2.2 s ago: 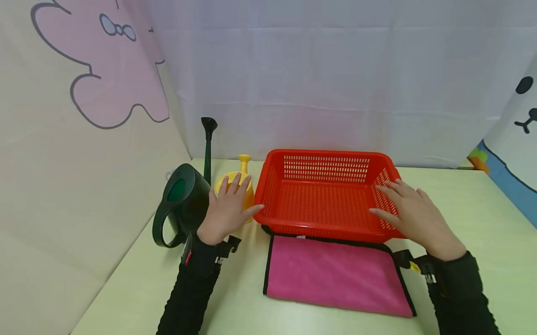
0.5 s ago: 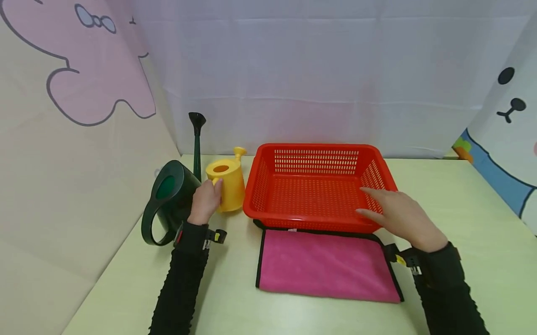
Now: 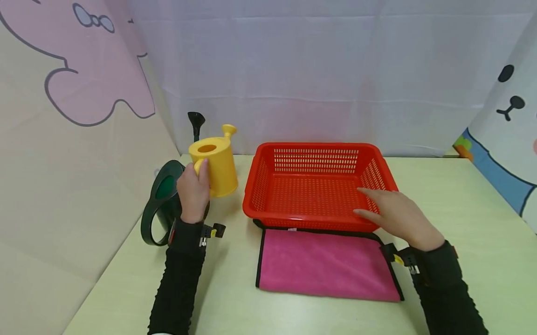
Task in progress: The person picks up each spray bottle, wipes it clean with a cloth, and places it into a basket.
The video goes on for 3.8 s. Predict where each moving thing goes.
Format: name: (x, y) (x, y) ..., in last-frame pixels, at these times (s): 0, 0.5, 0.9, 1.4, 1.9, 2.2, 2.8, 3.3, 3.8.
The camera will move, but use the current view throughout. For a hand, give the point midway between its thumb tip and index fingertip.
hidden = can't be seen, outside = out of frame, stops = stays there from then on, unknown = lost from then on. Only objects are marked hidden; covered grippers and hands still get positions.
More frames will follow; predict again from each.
yellow watering can: (216, 166) (248, 153) (278, 171) (279, 172) stops
pink cloth with black trim: (327, 263) (327, 263) (327, 263) (327, 263) (327, 263) (325, 263) (329, 265) (328, 259) (345, 225)
left hand: (203, 166) (216, 155) (244, 163) (246, 165) stops
right hand: (357, 203) (355, 204) (349, 206) (345, 206) (311, 247) (313, 259) (321, 264) (342, 228) (371, 199)

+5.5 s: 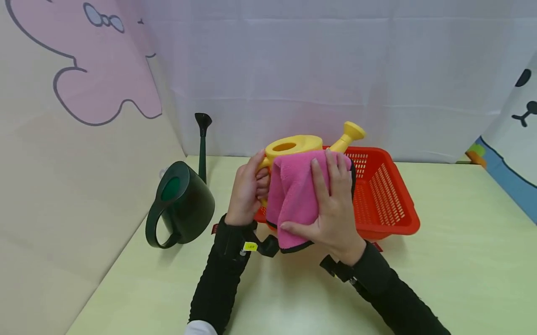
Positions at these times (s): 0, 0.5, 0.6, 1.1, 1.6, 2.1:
pink cloth with black trim: (307, 195) (308, 192) (311, 190) (318, 184) (313, 190) (317, 185)
left hand: (262, 164) (262, 164) (261, 164) (262, 164) (276, 162) (258, 165)
right hand: (299, 193) (311, 178) (315, 177) (306, 181) (283, 195) (310, 177)

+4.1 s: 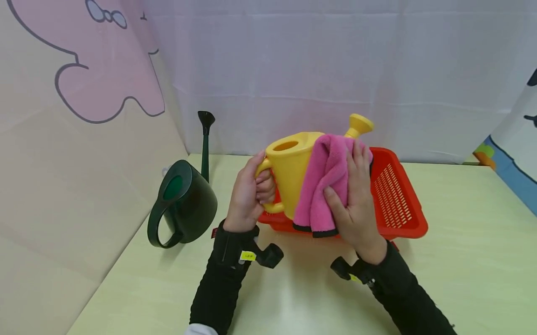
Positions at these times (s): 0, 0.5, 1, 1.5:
pink cloth with black trim: (331, 184) (328, 193) (319, 194) (328, 192)
left hand: (261, 167) (267, 170) (279, 159) (267, 169)
right hand: (335, 167) (308, 193) (287, 207) (318, 188)

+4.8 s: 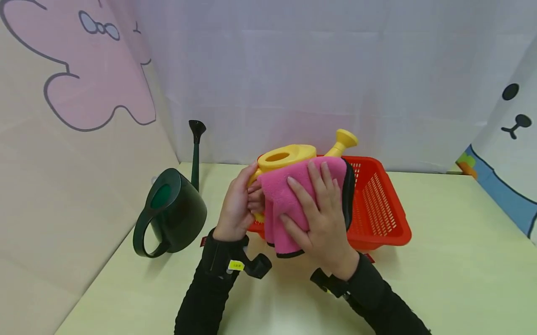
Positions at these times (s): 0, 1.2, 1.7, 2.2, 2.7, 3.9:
pink cloth with black trim: (305, 202) (305, 205) (307, 202) (321, 194) (317, 196) (312, 203)
right hand: (286, 199) (272, 210) (281, 204) (322, 177) (314, 183) (298, 195)

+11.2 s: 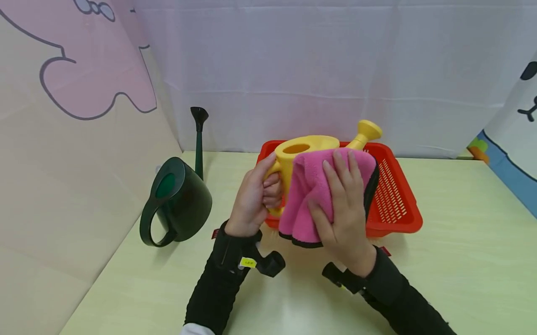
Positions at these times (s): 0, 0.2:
right hand: (317, 182) (340, 163)

